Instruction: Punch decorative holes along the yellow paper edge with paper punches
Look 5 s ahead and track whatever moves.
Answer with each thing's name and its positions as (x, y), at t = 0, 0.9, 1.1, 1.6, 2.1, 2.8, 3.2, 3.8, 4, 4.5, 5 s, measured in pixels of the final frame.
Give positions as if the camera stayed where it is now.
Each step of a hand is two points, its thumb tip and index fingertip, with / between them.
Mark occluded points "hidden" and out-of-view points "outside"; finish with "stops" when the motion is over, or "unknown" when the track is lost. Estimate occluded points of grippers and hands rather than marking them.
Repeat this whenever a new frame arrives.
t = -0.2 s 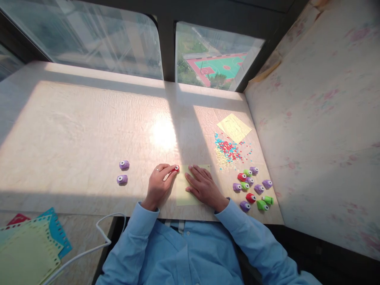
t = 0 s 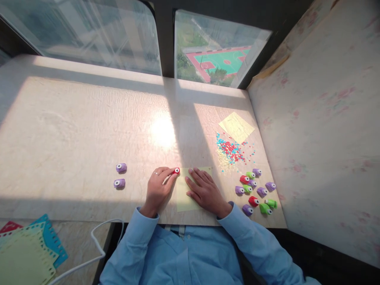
left hand: (175, 174)/(177, 171) (175, 174)/(176, 170) (174, 173)/(174, 170) (174, 172)/(177, 170) (171, 171)/(173, 169) (175, 162)/(166, 175) (181, 163)/(170, 178) (183, 167)/(168, 174) (182, 167)/(170, 171) stops
right hand: (188, 192)/(186, 180) (188, 193)/(185, 179) (188, 192)/(185, 180) (188, 192)/(185, 180) (188, 192)/(185, 179) (216, 179)/(210, 176) (214, 183)/(210, 179) (212, 184)/(207, 181) stops

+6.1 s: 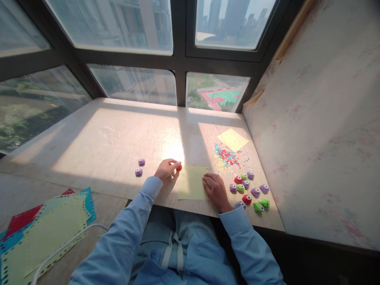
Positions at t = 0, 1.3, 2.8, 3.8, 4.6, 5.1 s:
red paper punch: (179, 168) (180, 167) (169, 165) hidden (147, 165) (147, 165)
left hand: (183, 162)/(180, 167) (179, 169)/(183, 163) (169, 166)/(171, 160) (153, 167)/(155, 161) (181, 170)/(177, 166) unknown
right hand: (205, 181)/(200, 179) (199, 186)/(198, 179) stops

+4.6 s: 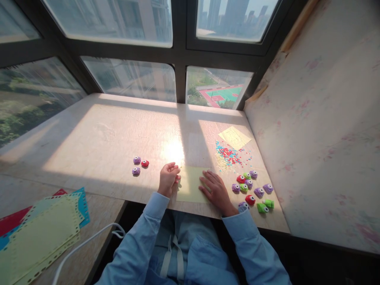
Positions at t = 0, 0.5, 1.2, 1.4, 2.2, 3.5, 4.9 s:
pale yellow paper sheet: (194, 184) (194, 184) (196, 187) (196, 189) (198, 192) stops
right hand: (201, 186)/(199, 178) (201, 186)/(199, 178) (202, 184)/(200, 176) (199, 182)/(197, 172) (196, 174)/(192, 172) (192, 178)/(190, 172) (187, 186)/(186, 186)

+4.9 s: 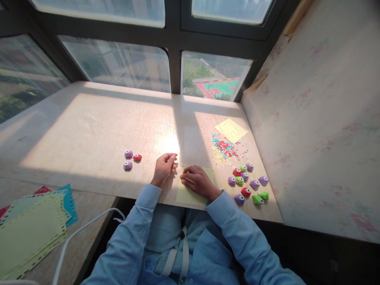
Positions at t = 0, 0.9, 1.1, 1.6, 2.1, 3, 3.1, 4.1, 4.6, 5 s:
purple paper punch: (232, 180) (232, 180) (232, 180) (232, 180) (224, 174) (212, 175) (212, 176) (210, 177) (208, 174) (207, 174)
left hand: (177, 155)/(177, 156) (204, 151)/(204, 151) (201, 160)/(201, 160) (200, 174)/(200, 169) (197, 172)/(200, 167) (201, 169)/(194, 174) (201, 169)/(194, 174) (201, 169)/(198, 170) (199, 182)/(201, 174) (200, 184)/(201, 173)
right hand: (182, 180)/(182, 180) (190, 172)/(188, 175) (202, 177)/(198, 177) (233, 181)/(230, 174) (224, 177)/(221, 174) (214, 179)/(209, 173) (214, 179)/(209, 173) (212, 178)/(207, 173) (208, 176)/(208, 173) (208, 177)/(207, 174)

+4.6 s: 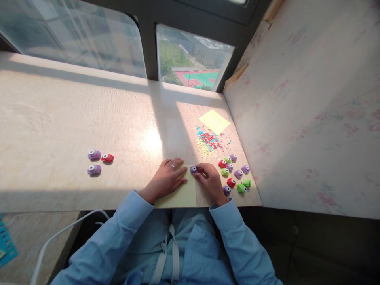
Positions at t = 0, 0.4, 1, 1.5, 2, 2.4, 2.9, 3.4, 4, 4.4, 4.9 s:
left hand: (186, 180)/(186, 170) (186, 181)/(187, 170) (186, 183)/(187, 170) (186, 183)/(187, 171) (186, 183)/(187, 171) (187, 183)/(187, 171) (187, 184)/(186, 172) (187, 184)/(186, 171) (187, 185)/(185, 170) (179, 190)/(177, 174) (178, 190)/(176, 174)

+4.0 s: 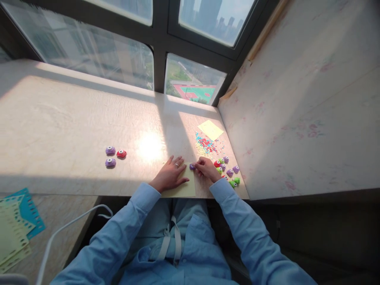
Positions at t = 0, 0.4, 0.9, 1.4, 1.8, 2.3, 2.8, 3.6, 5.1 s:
pale yellow paper sheet: (179, 180) (179, 180) (179, 180) (179, 180) (179, 180) (186, 179) (187, 176) (187, 176) (184, 182)
purple paper punch: (192, 166) (193, 167) (195, 164) (202, 162) (205, 160) (203, 161) (194, 169) (159, 163) (166, 165)
left hand: (188, 179)/(186, 167) (180, 183)/(179, 170) (180, 183)/(178, 170) (180, 183)/(179, 170) (181, 183)/(179, 170) (187, 181)/(185, 168) (194, 174)/(193, 169) (159, 167)/(160, 161) (166, 169)/(166, 162)
right hand: (191, 164)/(198, 166) (193, 164)/(197, 166) (196, 165)/(195, 163) (202, 162)/(201, 159) (206, 162)/(207, 156) (204, 162)/(206, 159) (194, 173)/(196, 169) (198, 171)/(201, 162) (195, 173)/(194, 172)

